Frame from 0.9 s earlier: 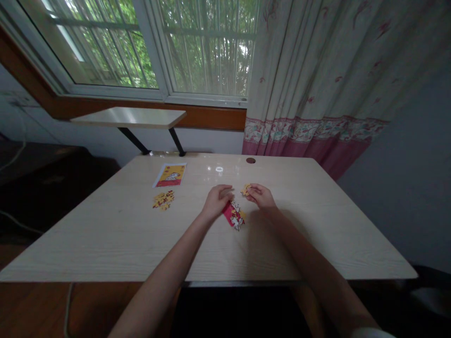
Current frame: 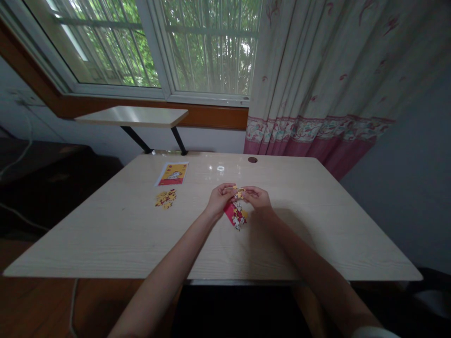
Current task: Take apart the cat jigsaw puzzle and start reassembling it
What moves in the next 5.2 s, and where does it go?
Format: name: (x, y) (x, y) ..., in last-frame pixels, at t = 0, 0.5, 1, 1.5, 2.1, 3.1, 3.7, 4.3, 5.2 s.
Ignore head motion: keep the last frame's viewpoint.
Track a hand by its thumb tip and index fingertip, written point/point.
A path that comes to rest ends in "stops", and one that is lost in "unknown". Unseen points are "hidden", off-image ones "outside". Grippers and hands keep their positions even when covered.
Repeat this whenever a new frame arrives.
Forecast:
white patterned puzzle section: hidden hidden hidden hidden hidden hidden (242, 212) (243, 197) (243, 194)
right hand: (241, 193)/(241, 190) (240, 193)/(239, 192) (240, 195)/(241, 190) (240, 197)/(240, 192) (242, 192)/(244, 190) (236, 216)/(237, 207) (237, 219)/(238, 214) (243, 198)/(243, 196) (243, 195)/(244, 191)

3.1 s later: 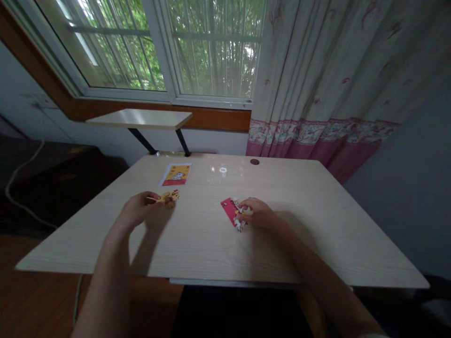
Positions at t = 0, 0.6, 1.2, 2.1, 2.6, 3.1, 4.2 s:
white patterned puzzle section: hidden (244, 213) (245, 199) (245, 196) (244, 196) (227, 192) hidden
right hand: (238, 218)/(239, 209) (239, 220)/(240, 215) (245, 200)/(245, 197) (245, 196)/(246, 193) (245, 197)/(246, 194) (248, 208)/(245, 204) (246, 204)/(244, 203)

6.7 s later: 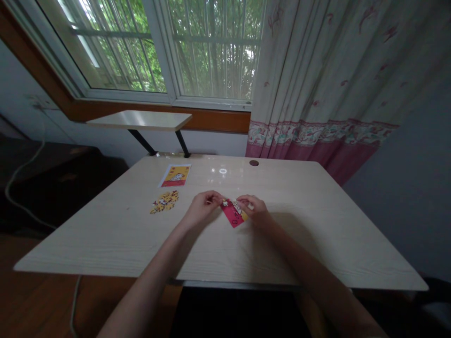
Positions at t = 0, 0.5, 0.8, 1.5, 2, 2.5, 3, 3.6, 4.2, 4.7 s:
cat jigsaw puzzle: (235, 213) (236, 212) (237, 213) (236, 213) (244, 215) (249, 217) stops
white and pink puzzle section: hidden hidden hidden (243, 209) (248, 209) (248, 206) (247, 199) (245, 198) (247, 200) (235, 196)
left hand: (220, 200)/(220, 201) (176, 193)/(177, 190) (223, 201)/(224, 202) (168, 203)/(162, 205) (228, 204)/(226, 205) (240, 209)/(238, 204) (245, 199)/(243, 201) (244, 197)/(242, 198) (246, 201)/(243, 200) (235, 195)/(232, 195)
right hand: (238, 205)/(236, 202) (240, 203)/(241, 203) (240, 201)/(240, 205) (237, 220)/(239, 203) (248, 222)/(246, 206) (248, 210)/(244, 201) (245, 203)/(247, 199) (246, 200)/(246, 194) (248, 196)/(250, 192) (251, 204)/(251, 200)

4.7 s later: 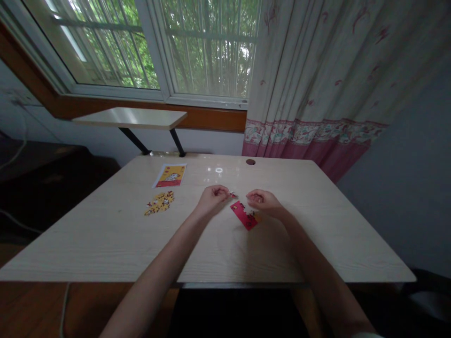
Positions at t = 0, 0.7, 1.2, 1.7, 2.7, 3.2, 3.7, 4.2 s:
cat jigsaw puzzle: (245, 215) (244, 216) (245, 216) (243, 217) (235, 219) stops
white and pink puzzle section: (232, 195) (147, 208) stops
pink and yellow puzzle section: hidden hidden hidden (255, 211) (243, 202) stops
left hand: (232, 194)/(229, 194) (147, 205)/(142, 210) (224, 204)/(223, 204) (239, 220)/(233, 209) (242, 204)/(242, 200) (243, 200)/(240, 196) (247, 201)/(241, 198) (243, 200)/(240, 197)
right hand: (248, 203)/(248, 199) (255, 226)/(254, 213) (255, 226)/(250, 213) (255, 218)/(252, 213) (245, 199)/(247, 197) (243, 199)/(244, 197) (245, 190)/(247, 190) (249, 187)/(248, 189)

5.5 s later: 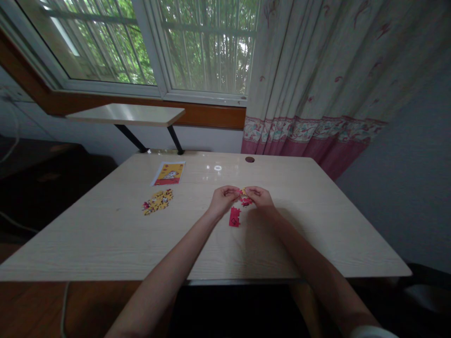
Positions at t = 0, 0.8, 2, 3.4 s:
pink and yellow puzzle section: (245, 197) (243, 195) (248, 206) (245, 195)
left hand: (242, 194)/(239, 192) (241, 193)/(239, 190) (210, 192)/(214, 191) (244, 195)/(242, 192)
right hand: (244, 191)/(244, 191) (244, 194)/(242, 189) (250, 208)/(247, 203) (248, 196)/(247, 193)

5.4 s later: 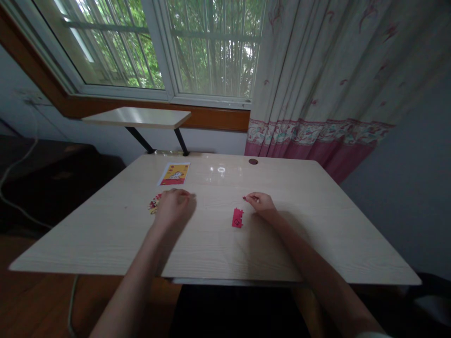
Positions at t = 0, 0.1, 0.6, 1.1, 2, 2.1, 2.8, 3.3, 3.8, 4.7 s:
cat jigsaw puzzle: (237, 218) (237, 218) (237, 218) (237, 218) (236, 203) (237, 201) (244, 198) stops
small pink puzzle piece: (245, 198) (245, 197) (240, 202) (235, 208) (227, 218) stops
left hand: (194, 197)/(194, 200) (212, 198)/(213, 200) (239, 201)/(238, 204) (236, 215)/(237, 212) (240, 203)/(238, 200) (240, 201)/(238, 199) (240, 195)/(239, 194) (240, 198)/(239, 195) stops
right hand: (246, 198)/(245, 200) (246, 197)/(244, 199) (270, 192)/(258, 200) (289, 207)/(273, 214) (238, 208)/(238, 205) (239, 205)/(239, 205) (243, 198)/(244, 202) (240, 202)/(243, 196) (242, 198)/(247, 195) (244, 196)/(247, 194)

